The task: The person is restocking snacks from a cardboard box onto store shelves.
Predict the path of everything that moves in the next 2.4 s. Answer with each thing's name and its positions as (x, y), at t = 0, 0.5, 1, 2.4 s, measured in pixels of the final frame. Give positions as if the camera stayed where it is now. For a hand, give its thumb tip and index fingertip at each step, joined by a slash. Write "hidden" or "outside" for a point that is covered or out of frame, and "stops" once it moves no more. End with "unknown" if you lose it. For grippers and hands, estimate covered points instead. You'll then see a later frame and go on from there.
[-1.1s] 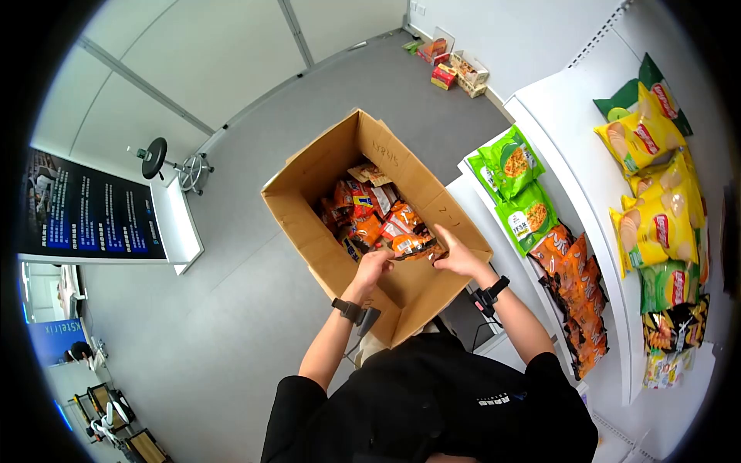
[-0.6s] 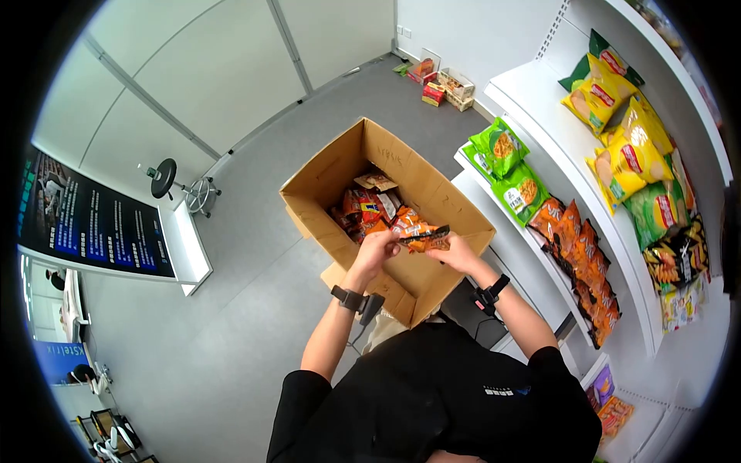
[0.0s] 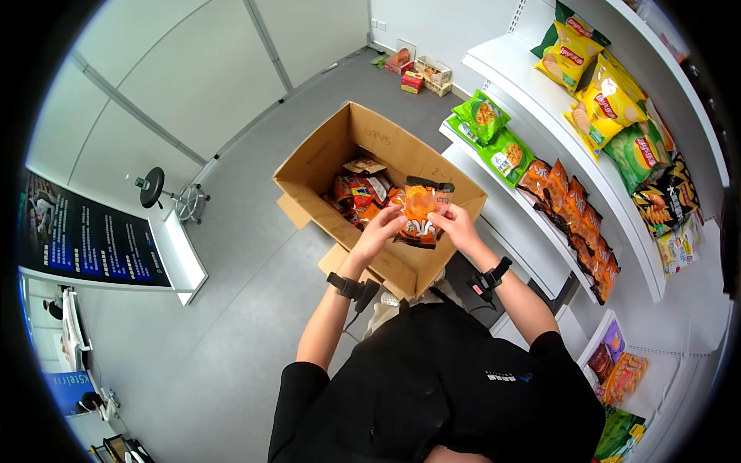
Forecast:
orange snack bag: (421, 212) (461, 222) (530, 285) (603, 255)
left hand: (403, 218)/(401, 207) (450, 244)/(447, 225) (515, 286)/(512, 275) (543, 274)/(536, 270)
right hand: (432, 216)/(429, 209) (485, 215)/(476, 220) (553, 270)/(549, 279) (601, 267)/(596, 265)

